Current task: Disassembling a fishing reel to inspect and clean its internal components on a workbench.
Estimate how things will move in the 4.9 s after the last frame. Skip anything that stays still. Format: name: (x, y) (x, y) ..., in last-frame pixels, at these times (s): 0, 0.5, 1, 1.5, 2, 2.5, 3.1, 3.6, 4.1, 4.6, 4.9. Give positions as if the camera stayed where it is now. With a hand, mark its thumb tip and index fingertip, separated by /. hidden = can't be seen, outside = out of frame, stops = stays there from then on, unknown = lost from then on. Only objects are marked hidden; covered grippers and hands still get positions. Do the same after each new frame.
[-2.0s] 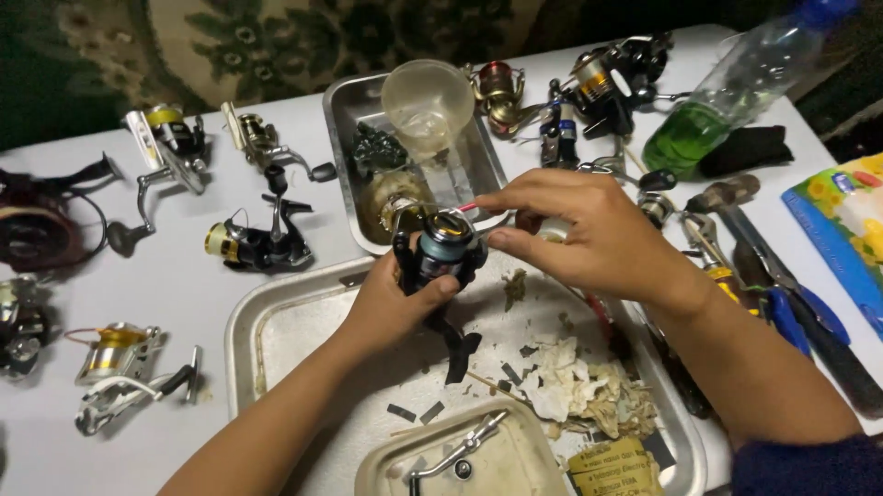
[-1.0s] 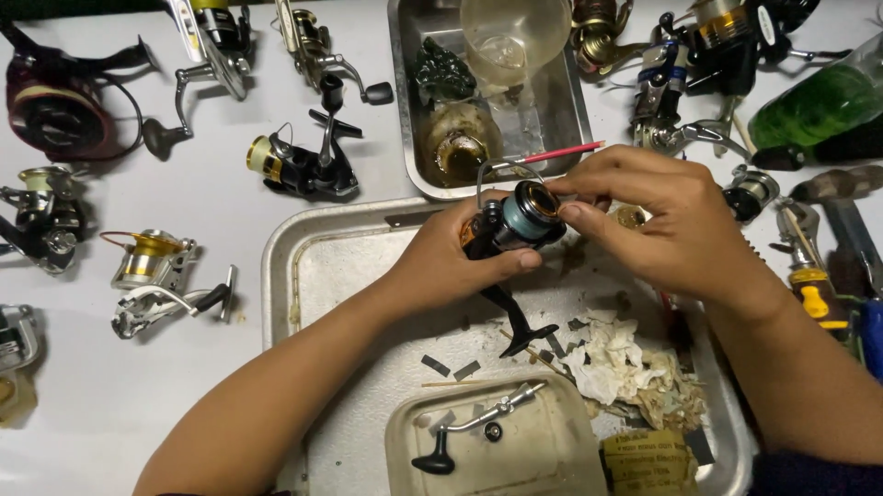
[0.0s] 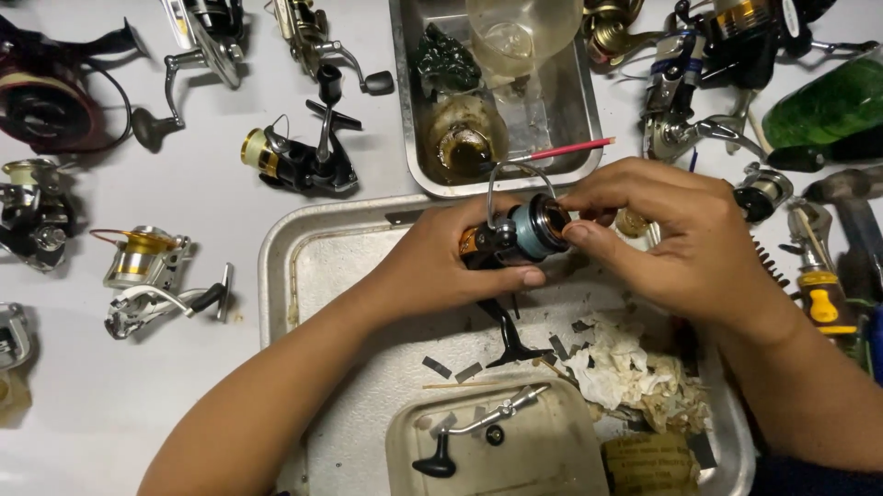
spool with blue line: (539, 227) (539, 223) (540, 218) (543, 225) (551, 235) (551, 238) (555, 239) (555, 241) (545, 226) (549, 232) (550, 238)
left hand: (538, 285)/(535, 222) (536, 279)/(533, 216) (535, 270)/(521, 201) (537, 276)/(528, 214) (540, 284)/(533, 215) (541, 291)/(530, 231) (542, 297)/(523, 225) (535, 284)/(514, 234) (528, 273)/(508, 227) (527, 276)/(512, 229) (528, 274)/(531, 221)
right hand: (566, 236)/(563, 207) (571, 216)/(575, 205) (585, 215)/(564, 199) (577, 201)/(574, 191) (591, 212)/(588, 220) (600, 213)/(593, 207) (590, 219)/(580, 209) (591, 237)/(571, 216) (578, 235)/(581, 215) (590, 229)/(578, 212) (593, 239)/(580, 218)

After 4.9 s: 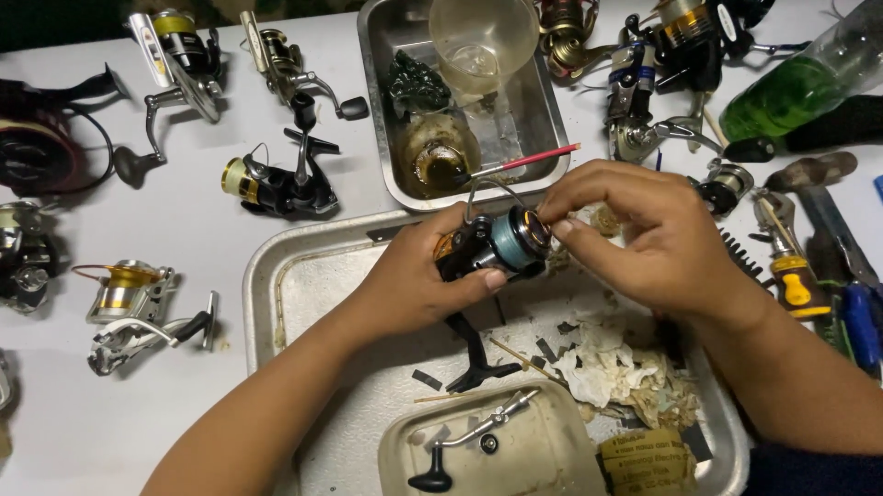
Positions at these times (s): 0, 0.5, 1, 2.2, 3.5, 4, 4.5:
left hand: (502, 273)/(503, 224) (500, 270)/(506, 217) (505, 283)/(491, 253) (503, 274)/(501, 229) (501, 264)/(495, 232) (503, 266)/(498, 236) (498, 260)/(491, 242)
right hand: (561, 234)/(546, 215) (555, 214)/(551, 201) (559, 220)/(549, 220) (564, 217)/(554, 212) (548, 225)/(540, 206) stops

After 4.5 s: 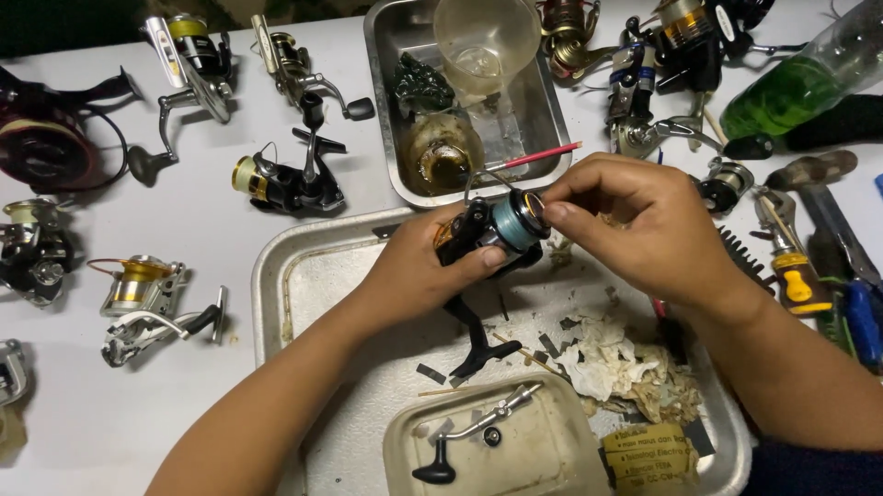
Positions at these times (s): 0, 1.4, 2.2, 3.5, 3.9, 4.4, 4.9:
black spinning reel body: (468, 240) (473, 245) (458, 240) (453, 222) (451, 227) (421, 210) (338, 335)
spool with blue line: (520, 220) (528, 231) (568, 185) (690, 304) (552, 459) (538, 468) (545, 468)
left hand: (500, 255)/(493, 237) (509, 263)/(502, 241) (446, 197)/(477, 197) (491, 250)/(479, 196) (493, 245)/(479, 196) (475, 230)/(445, 159) (380, 348)/(357, 313)
right hand: (548, 213)/(541, 204) (533, 254)/(515, 190) (588, 152)/(552, 163) (742, 299)/(655, 239) outside/(525, 484) outside/(518, 495) (560, 468)/(513, 435)

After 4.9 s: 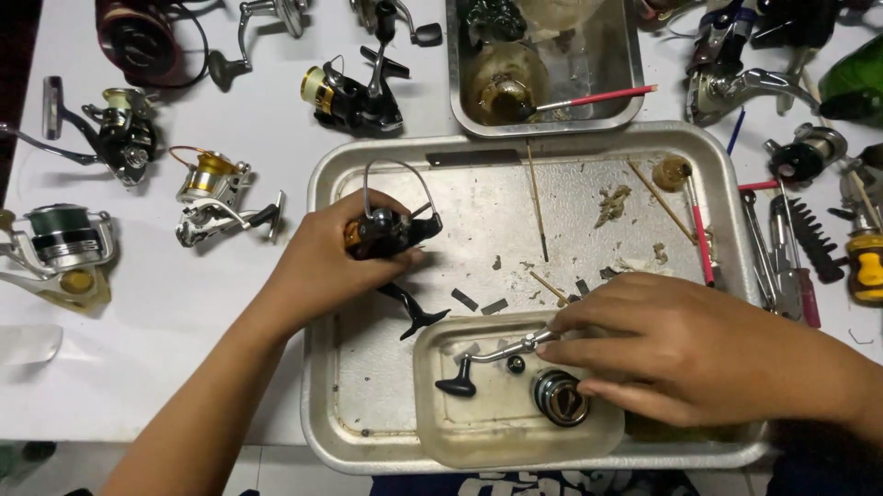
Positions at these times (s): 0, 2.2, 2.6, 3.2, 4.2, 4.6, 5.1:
black spinning reel body: (386, 240) (409, 242) (409, 242) (395, 256) (582, 175) (578, 177) (587, 165)
right hand: (583, 390)/(541, 353) (590, 313)/(564, 282) (616, 306)/(581, 263) (643, 269)/(614, 216) (675, 142)/(653, 145) (667, 146)/(648, 152) (686, 142)/(667, 140)

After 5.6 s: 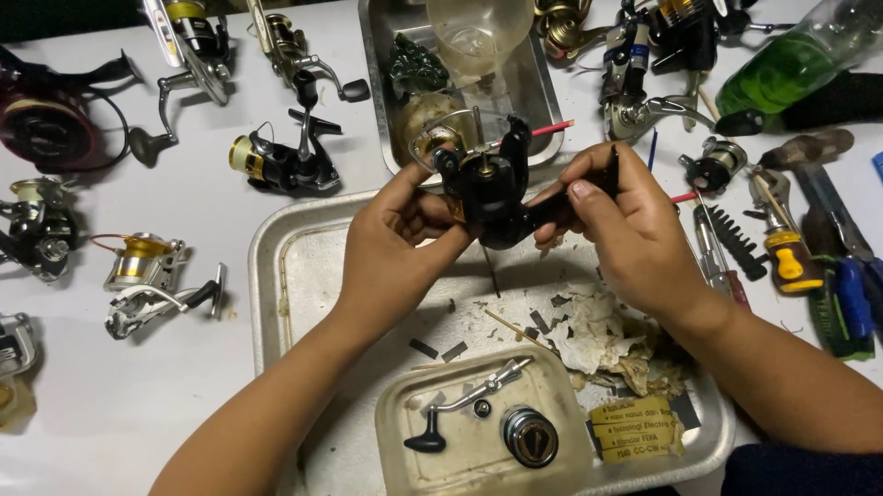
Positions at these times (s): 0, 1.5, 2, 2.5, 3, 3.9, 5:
black spinning reel body: (494, 196) (498, 203) (508, 191) (502, 213) (498, 220) (494, 213) (491, 207)
left hand: (476, 224)/(453, 155) (435, 206)/(481, 203) (472, 226)/(478, 181) (466, 237)/(491, 222) (438, 188)/(433, 144) (476, 235)/(467, 162) (478, 227)/(461, 147)
right hand: (573, 188)/(563, 186) (591, 198)/(580, 195) (602, 192)/(589, 185) (605, 197)/(588, 192) (601, 204)/(580, 200) (587, 199)/(572, 191) (579, 198)/(564, 190)

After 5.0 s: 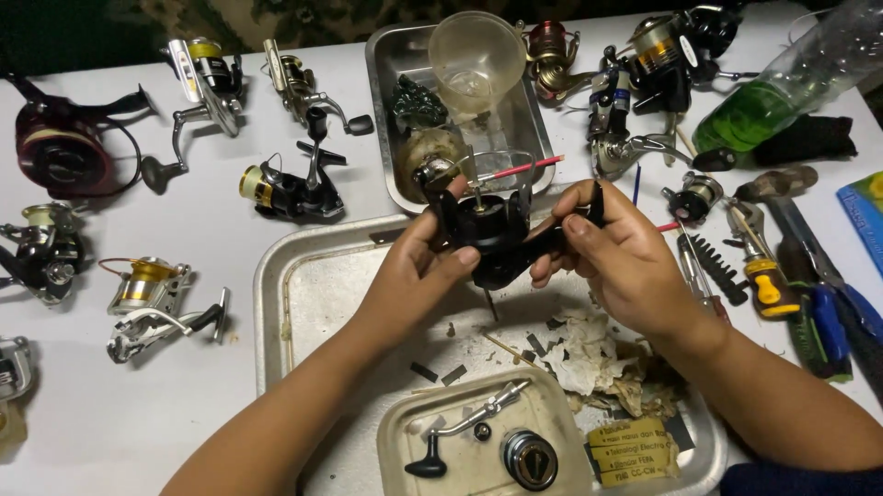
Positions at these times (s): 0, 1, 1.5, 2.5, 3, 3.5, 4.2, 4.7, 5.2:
black spinning reel body: (491, 233) (449, 230) (450, 240) (446, 226) (446, 205) (302, 294) (400, 396) (390, 415) (456, 454)
spool with blue line: (528, 459) (528, 459) (528, 459) (528, 459) (528, 459) (528, 459) (527, 458) (523, 432) (548, 420)
left hand: (480, 251)/(462, 178) (482, 254)/(448, 176) (458, 245)/(465, 208) (463, 232)/(460, 192) (462, 240)/(442, 179) (316, 313)/(305, 266) (408, 430)/(399, 362) (401, 455)/(392, 376) (469, 492)/(460, 412)
right hand: (572, 225)/(558, 218) (518, 306)/(496, 259) (560, 258)/(556, 247) (536, 258)/(528, 257) (537, 252)/(529, 227) (543, 296)/(518, 251) (556, 480)/(503, 434) (544, 445)/(510, 429) (570, 446)/(522, 396)

